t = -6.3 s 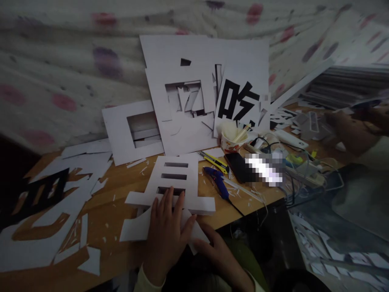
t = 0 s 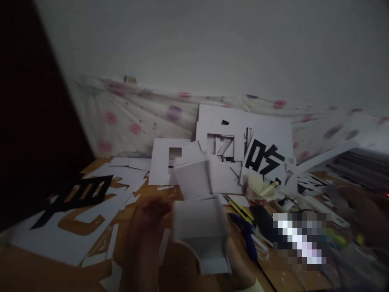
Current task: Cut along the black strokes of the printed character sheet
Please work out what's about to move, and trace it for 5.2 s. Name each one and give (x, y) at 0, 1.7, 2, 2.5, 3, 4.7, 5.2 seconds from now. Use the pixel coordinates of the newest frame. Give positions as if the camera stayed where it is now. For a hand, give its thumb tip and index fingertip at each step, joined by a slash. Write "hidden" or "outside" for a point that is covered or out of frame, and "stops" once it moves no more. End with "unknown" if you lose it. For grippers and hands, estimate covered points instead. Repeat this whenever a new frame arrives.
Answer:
white three-dimensional foam-board character: (198, 207) (185, 231) (196, 227) (195, 223) (195, 214) (188, 210) (188, 210)
left hand: (154, 209)/(160, 200) (144, 217)/(137, 196) (223, 166)/(205, 167) (234, 175)/(204, 176) (215, 169)/(191, 173) unknown
right hand: (220, 226)/(200, 227) (205, 248)/(204, 235) (204, 243)/(204, 230) (206, 236)/(206, 223) (207, 230)/(206, 218) (205, 221)/(203, 218) (205, 222)/(203, 218)

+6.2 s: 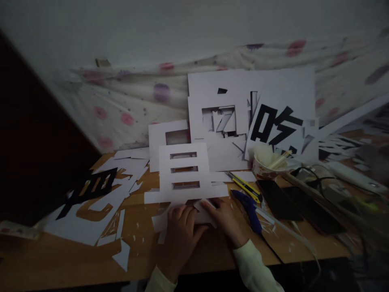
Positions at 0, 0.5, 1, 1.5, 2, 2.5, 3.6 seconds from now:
white three-dimensional foam-board character: (185, 192) (189, 186) (191, 182) stops
left hand: (204, 222)/(198, 212) (196, 201)/(195, 208) (192, 193)/(194, 200) (190, 195)/(194, 200) (191, 195)/(194, 200) (192, 196)/(193, 202) (194, 198)/(193, 206)
right hand: (202, 201)/(202, 197) (201, 196)/(203, 196) (201, 191)/(201, 196) (202, 191)/(202, 193) (202, 191)/(203, 195) (202, 193)/(204, 194) (203, 197)/(204, 192)

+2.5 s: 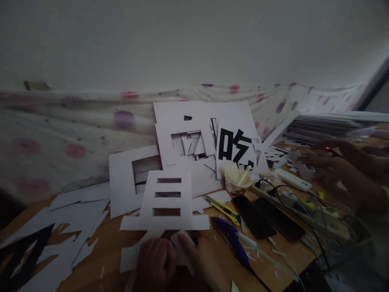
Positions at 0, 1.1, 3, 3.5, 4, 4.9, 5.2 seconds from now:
white three-dimensional foam-board character: (166, 221) (166, 223) (170, 215) (170, 212) (170, 210) (169, 214) (168, 214)
left hand: (168, 244)/(171, 253) (171, 246)/(171, 258) (175, 243)/(178, 241) (182, 245)/(177, 231) (182, 239)/(179, 232) (184, 242)/(178, 235) (183, 244)/(177, 235)
right hand: (181, 235)/(183, 232) (183, 240)/(183, 230) (186, 231)/(184, 223) (186, 224)/(187, 214) stops

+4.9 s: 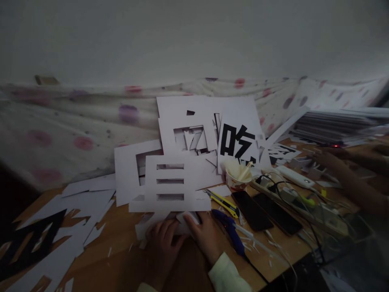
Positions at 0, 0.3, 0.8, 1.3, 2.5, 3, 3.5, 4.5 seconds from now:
left hand: (184, 230)/(178, 223) (183, 231)/(177, 223) (182, 231)/(177, 224) (183, 232)/(177, 225) (177, 228)/(177, 222) (169, 231)/(179, 223) stops

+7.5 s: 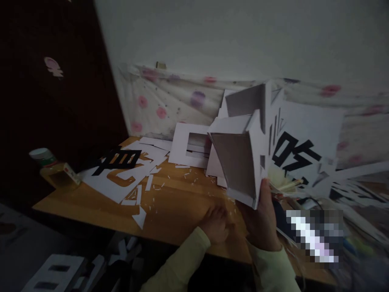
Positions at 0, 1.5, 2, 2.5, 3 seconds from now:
white three-dimensional foam-board character: hidden (246, 155) (241, 151) (236, 147) (237, 156)
left hand: (231, 224)/(227, 208) (202, 229)/(198, 209) (218, 206)/(213, 192) (207, 212)/(204, 195) (195, 192)/(194, 190)

